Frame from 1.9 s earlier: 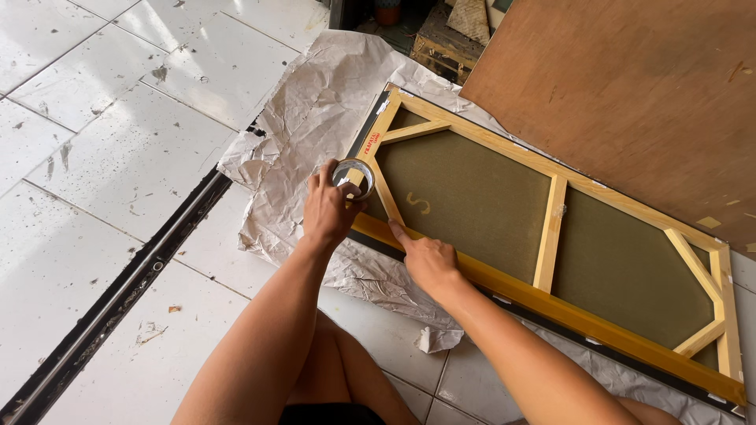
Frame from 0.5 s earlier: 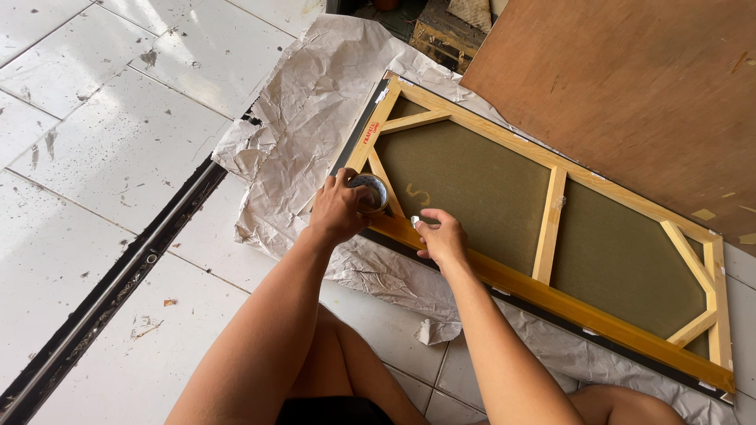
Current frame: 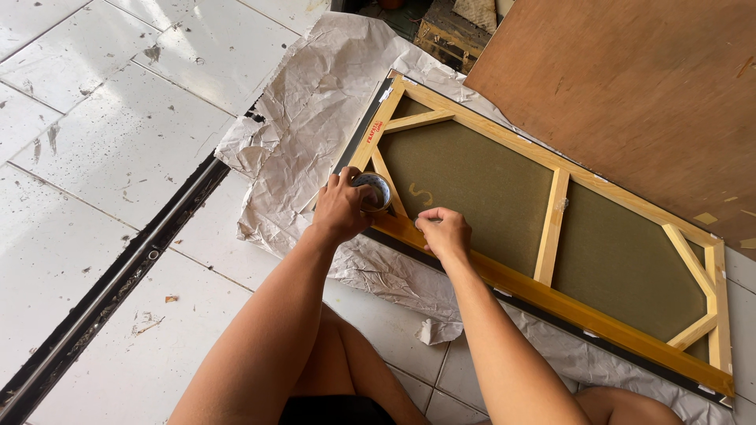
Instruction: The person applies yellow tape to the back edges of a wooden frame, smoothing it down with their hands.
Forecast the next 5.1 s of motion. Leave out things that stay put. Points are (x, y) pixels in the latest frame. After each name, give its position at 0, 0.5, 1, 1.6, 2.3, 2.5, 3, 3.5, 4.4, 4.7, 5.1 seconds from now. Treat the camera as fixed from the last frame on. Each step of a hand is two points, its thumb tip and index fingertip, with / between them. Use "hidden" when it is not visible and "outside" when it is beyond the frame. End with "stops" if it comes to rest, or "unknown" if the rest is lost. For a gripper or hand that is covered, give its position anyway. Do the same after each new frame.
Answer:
roll of yellow tape: (371, 192) (370, 192) (380, 199) (453, 268) (466, 290) (465, 291) (465, 292) (461, 293) (473, 276) stops
small razor blade: (421, 221) (417, 220) (480, 245) (542, 276) (548, 282) (540, 276) (546, 284) (551, 292) (559, 288) (562, 287) (528, 299)
left hand: (374, 223)/(373, 204) (372, 222)/(372, 204) (379, 230)/(381, 206) (440, 302)/(456, 245) (467, 325)/(461, 267) (464, 326)/(460, 268) (460, 328)/(462, 269) (455, 327)/(459, 269) (479, 305)/(462, 254) stops
right hand: (419, 227)/(420, 218) (415, 223)/(412, 219) (483, 249)/(483, 244) (544, 279)/(545, 274) (548, 284)/(546, 277) (543, 279)/(542, 274) (562, 301)/(548, 286) (555, 293)/(559, 274) (543, 282)/(539, 277) (566, 292)/(562, 279) (553, 305)/(536, 287)

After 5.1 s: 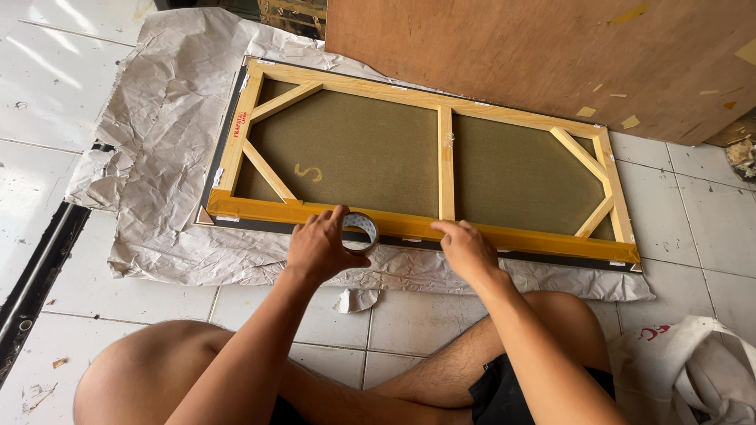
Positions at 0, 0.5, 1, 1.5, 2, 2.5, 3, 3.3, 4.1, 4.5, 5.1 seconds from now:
roll of yellow tape: (358, 234) (315, 225) (311, 226) (314, 225) (313, 226) (274, 223) (286, 244) (285, 254) stops
small razor blade: (427, 239) (387, 267) stops
crumpled scrap of white paper: (357, 300) (357, 300) (379, 266) (399, 235) (415, 222) (429, 219) (361, 210) (315, 210) (426, 227) (359, 216) (295, 202)
left hand: (369, 264)/(346, 216) (319, 258)/(301, 212) (323, 253)/(293, 208) (328, 253)/(295, 212) (330, 258)/(296, 213) (292, 256)/(255, 211) (297, 276)/(268, 221) (286, 288)/(272, 228) (295, 285)/(274, 223) (294, 282)/(275, 221) (288, 283)/(276, 222)
right hand: (448, 237)/(432, 226) (404, 240)/(398, 227) (347, 313)/(333, 313) (398, 232)/(396, 231) (416, 232)/(408, 225) (429, 230)/(422, 224) (362, 224)/(355, 216) (315, 218)/(308, 211) (432, 231)/(423, 226) (359, 219)/(350, 212) (320, 235)/(294, 213)

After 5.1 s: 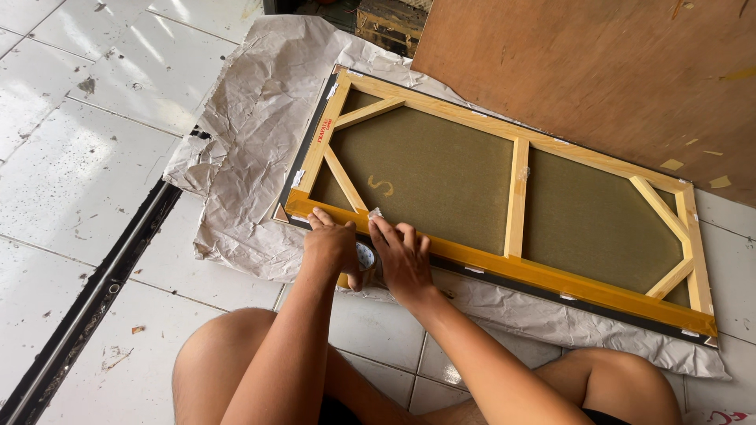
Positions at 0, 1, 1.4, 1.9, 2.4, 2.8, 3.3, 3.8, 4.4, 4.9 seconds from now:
roll of yellow tape: (359, 262) (361, 257) (360, 257) (363, 260) (362, 262) (363, 260) (365, 259) (422, 269) (446, 263) (480, 285)
small razor blade: (446, 295) (446, 295) (446, 295) (446, 295) (446, 295) (446, 295) (446, 295) (446, 295) (476, 275) (533, 256)
crumpled scrap of white paper: (374, 215) (498, 257) (371, 221) (482, 254) (499, 256) (443, 237) (387, 228) (482, 303) (472, 333) (472, 333)
left hand: (356, 294)/(349, 230) (364, 288)/(346, 228) (360, 291)/(345, 230) (365, 290)/(346, 232) (364, 290)/(346, 234) (364, 290)/(347, 233) (367, 290)/(346, 234) (416, 296)/(413, 246) (444, 294)/(440, 234) (480, 314)/(480, 258)
right hand: (391, 251)/(371, 224) (497, 254)/(489, 256) (372, 226)/(369, 203) (487, 260)/(478, 255) (506, 249)/(505, 254) (441, 244)/(443, 256) (397, 245)/(385, 229) (479, 297)/(473, 294) (474, 285)/(473, 282) (537, 264)/(538, 256)

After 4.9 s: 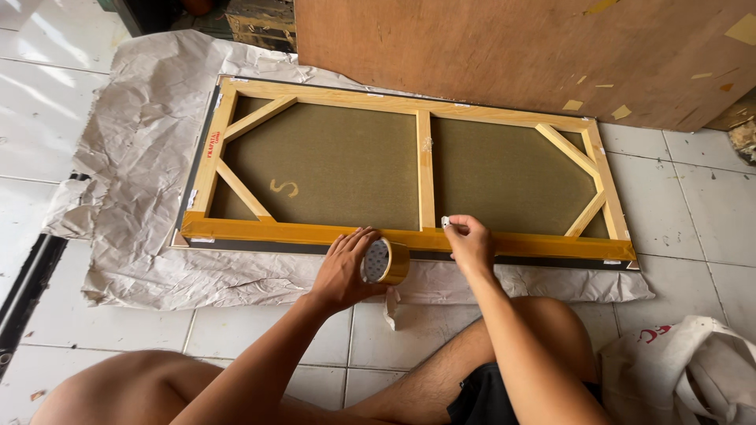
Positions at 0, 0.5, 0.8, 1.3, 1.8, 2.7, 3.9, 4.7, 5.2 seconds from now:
roll of yellow tape: (385, 262) (383, 263) (385, 262) (486, 256) (516, 250) (520, 252) (345, 244) (402, 208) (405, 212)
small razor blade: (445, 222) (441, 231) (445, 232) (574, 240) (573, 237) hidden hidden hidden hidden
crumpled scrap of white paper: (391, 309) (391, 309) (391, 309) (391, 309) hidden hidden (397, 318) (456, 237) (487, 239)
left hand: (389, 291)/(381, 236) (388, 296)/(382, 238) (392, 293)/(383, 236) (492, 290)/(481, 227) (526, 277)/(506, 229) (531, 278)/(511, 231) (351, 247)/(348, 242) (425, 214)/(390, 211) (427, 223)/(386, 212)
right hand: (447, 229)/(449, 221) (442, 233)/(440, 225) (450, 235)/(450, 223) (583, 245)/(582, 238) (580, 236)/(576, 231) (570, 237)/(564, 235) (390, 305)/(400, 298) (459, 238)/(454, 239) (485, 241)/(489, 247)

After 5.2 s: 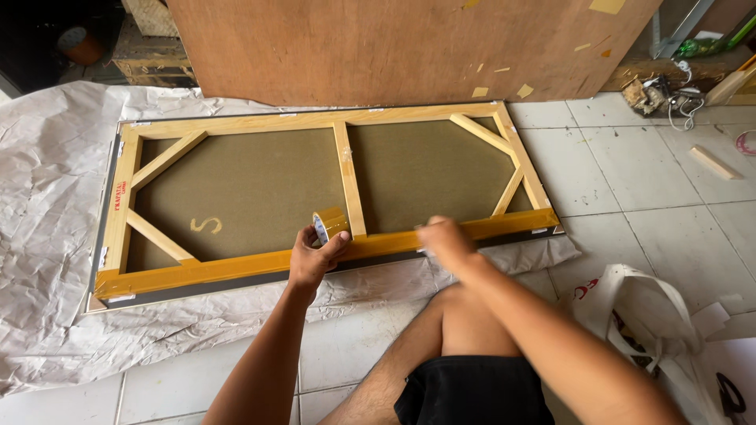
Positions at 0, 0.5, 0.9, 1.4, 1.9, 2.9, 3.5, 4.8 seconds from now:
roll of yellow tape: (331, 226) (331, 228) (331, 227) (332, 227) (333, 228) (332, 228) (332, 229) (444, 208)
crumpled scrap of white paper: (422, 235) (481, 231) (376, 241) (372, 238) (447, 247) (370, 239) hidden hidden
left hand: (350, 233)/(316, 229) (349, 234)/(316, 229) (350, 233)/(318, 229) (349, 234)/(316, 229) (355, 238)/(320, 229) (355, 239)/(317, 230) (353, 240)/(318, 229) (473, 217)/(425, 209)
right hand: (418, 237)/(423, 242) (481, 230)/(481, 228) (376, 246)/(376, 237) (376, 237)/(368, 238) (450, 245)/(435, 241) (375, 243)/(366, 241) (374, 261)/(357, 241) (514, 253)/(519, 225)

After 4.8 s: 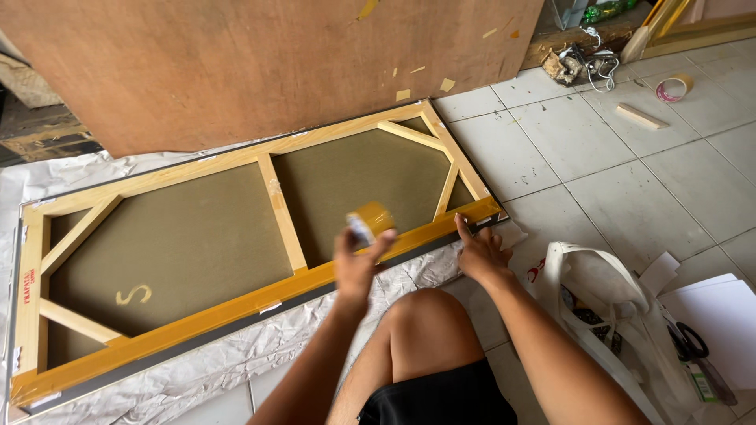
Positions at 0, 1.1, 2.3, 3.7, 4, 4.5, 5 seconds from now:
roll of yellow tape: (371, 224) (459, 230) (390, 219) (434, 218) stops
crumpled scrap of white paper: hidden hidden (460, 241) (460, 241) (460, 241) (460, 241) (462, 204)
left hand: (397, 230)/(357, 228) (474, 229)/(460, 218) (405, 220)/(387, 220) (446, 222)/(422, 224) (445, 219)/(421, 223) (441, 216)/(423, 223) (438, 215)/(422, 222)
right hand: (461, 249)/(461, 219) (467, 234)/(466, 235) (452, 209)/(452, 206) (488, 198)/(482, 195) (483, 200)/(477, 200) (492, 241)/(490, 238) (464, 215)/(465, 202)

